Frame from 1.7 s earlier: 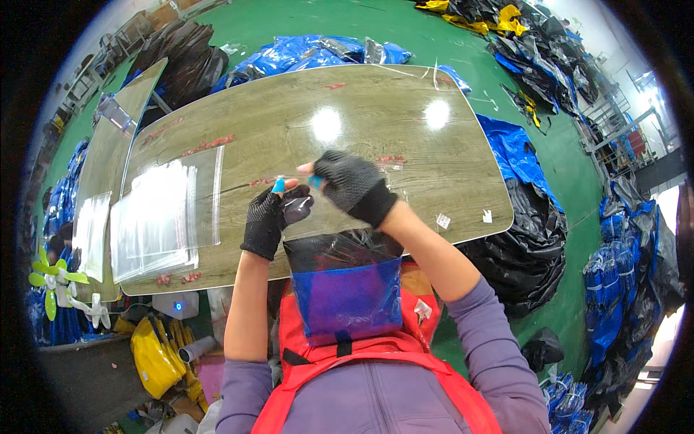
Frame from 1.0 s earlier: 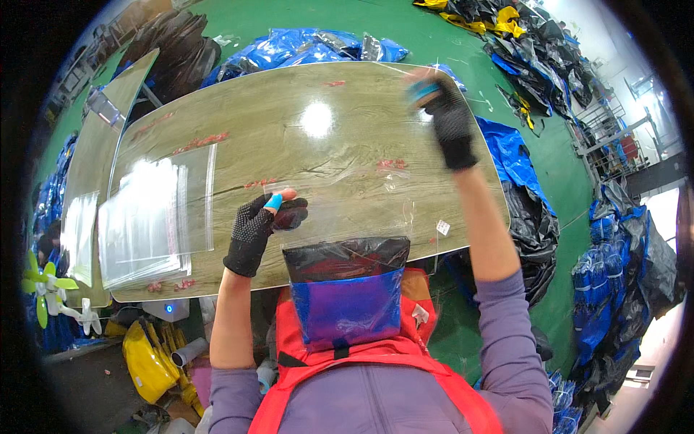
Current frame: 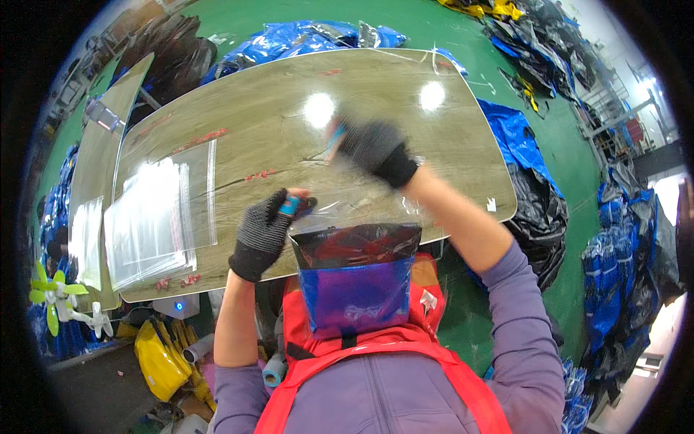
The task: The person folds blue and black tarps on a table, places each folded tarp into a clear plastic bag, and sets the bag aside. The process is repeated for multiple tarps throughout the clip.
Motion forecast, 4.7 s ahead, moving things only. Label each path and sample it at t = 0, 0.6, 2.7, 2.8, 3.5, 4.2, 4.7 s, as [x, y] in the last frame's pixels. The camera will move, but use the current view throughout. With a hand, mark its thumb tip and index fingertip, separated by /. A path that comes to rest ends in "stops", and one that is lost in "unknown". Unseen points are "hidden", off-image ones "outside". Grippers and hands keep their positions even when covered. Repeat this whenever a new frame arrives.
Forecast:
blue and black tarp with handles: [527, 174] [527, 174] [561, 158] [542, 162] [419, 202] [346, 215] [339, 202]
left hand: [287, 208]/[297, 196] [267, 253]/[281, 241] [315, 168]/[331, 164] [310, 151]/[330, 151] [180, 275]/[169, 239] [208, 195]/[212, 194] [207, 215]/[209, 212]
right hand: [356, 134]/[353, 123] [421, 239]/[402, 223] [572, 249]/[569, 236] [550, 276]/[545, 261] [511, 233]/[527, 237] [456, 132]/[471, 120] [415, 107]/[419, 93]

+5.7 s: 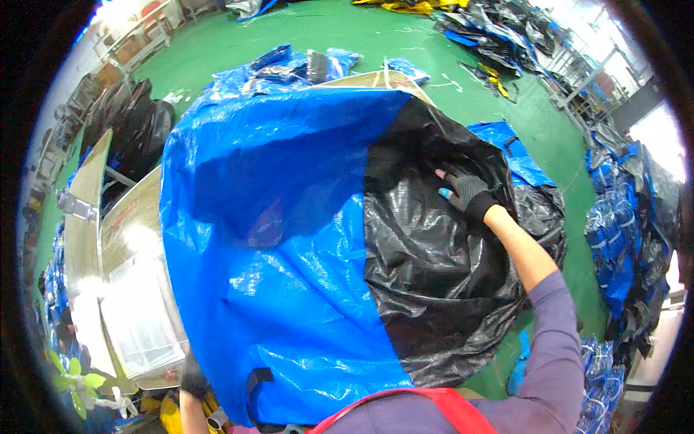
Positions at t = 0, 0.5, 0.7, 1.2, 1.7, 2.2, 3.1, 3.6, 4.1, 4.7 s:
blue and black tarp with handles: [336, 250] [343, 274] [332, 276] [342, 243] [364, 277] [352, 303] [335, 268] [339, 239] [335, 237] [355, 255]
left hand: [207, 348]/[204, 334] [176, 390]/[169, 381] [160, 389]/[148, 377] [386, 378]/[401, 359] [392, 258]/[402, 226] [244, 343]/[205, 326] [393, 378]/[410, 361] [199, 173]/[206, 179] [195, 211]/[173, 191] [361, 229]/[364, 195]
right hand: [443, 197]/[441, 173] [507, 172]/[509, 170] [488, 174]/[499, 157] [401, 95]/[409, 62] [519, 270]/[512, 265] [398, 211]/[397, 159] [397, 167]/[397, 131] [403, 178]/[399, 149] [401, 180]/[390, 152] [377, 174]/[382, 158]

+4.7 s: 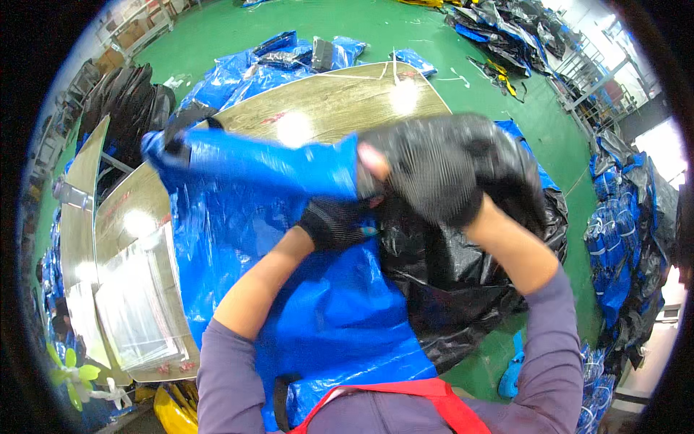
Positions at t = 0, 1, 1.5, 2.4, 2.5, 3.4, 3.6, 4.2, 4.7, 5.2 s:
blue and black tarp with handles: [352, 255] [362, 286] [373, 290] [330, 268] [332, 265] [344, 259] [358, 263] [372, 271] [349, 275] [355, 267]
left hand: [360, 226]/[365, 192] [321, 240]/[319, 192] [413, 282]/[425, 245] [194, 335]/[186, 326] [178, 322]/[159, 309] [361, 303]/[375, 265] [366, 288]/[379, 257] [304, 316]/[308, 279] [174, 367]/[183, 341] [202, 292]/[172, 266]
right hand: [380, 174]/[386, 156] [425, 215]/[430, 179] [463, 343]/[460, 327] [420, 236]/[437, 230] [415, 240]/[433, 230] [439, 271]/[449, 219] [436, 318]/[429, 307] [407, 207]/[419, 195] [411, 202]/[428, 197] [414, 206]/[432, 206]

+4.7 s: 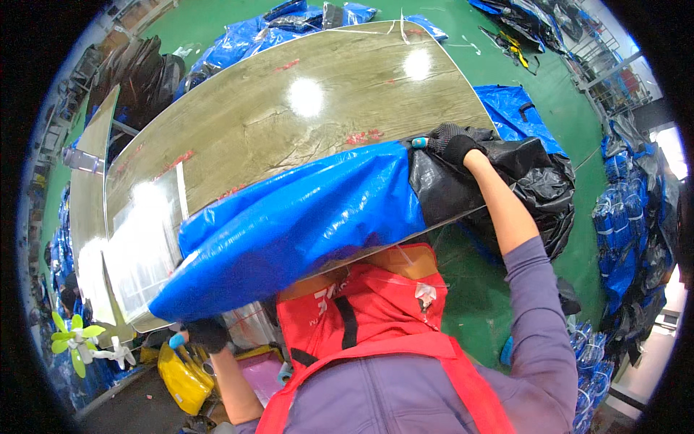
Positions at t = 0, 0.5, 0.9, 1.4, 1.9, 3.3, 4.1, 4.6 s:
blue and black tarp with handles: [352, 206] [359, 205] [364, 198] [374, 190] [338, 204] [302, 227] [368, 194] [357, 206]
left hand: [175, 304]/[187, 280] [208, 222]/[181, 196] [333, 176]/[315, 134] [430, 204]/[421, 157] [415, 188]/[421, 165] [186, 271]/[194, 259] [384, 205]/[395, 165] [358, 148]/[358, 119]
right hand: [415, 143]/[433, 142] [418, 146]/[436, 150] [414, 147]/[432, 151] [475, 155]/[486, 134] [413, 203]/[415, 170] [303, 244]/[291, 214] [367, 284]/[363, 257] [388, 225]/[388, 180]

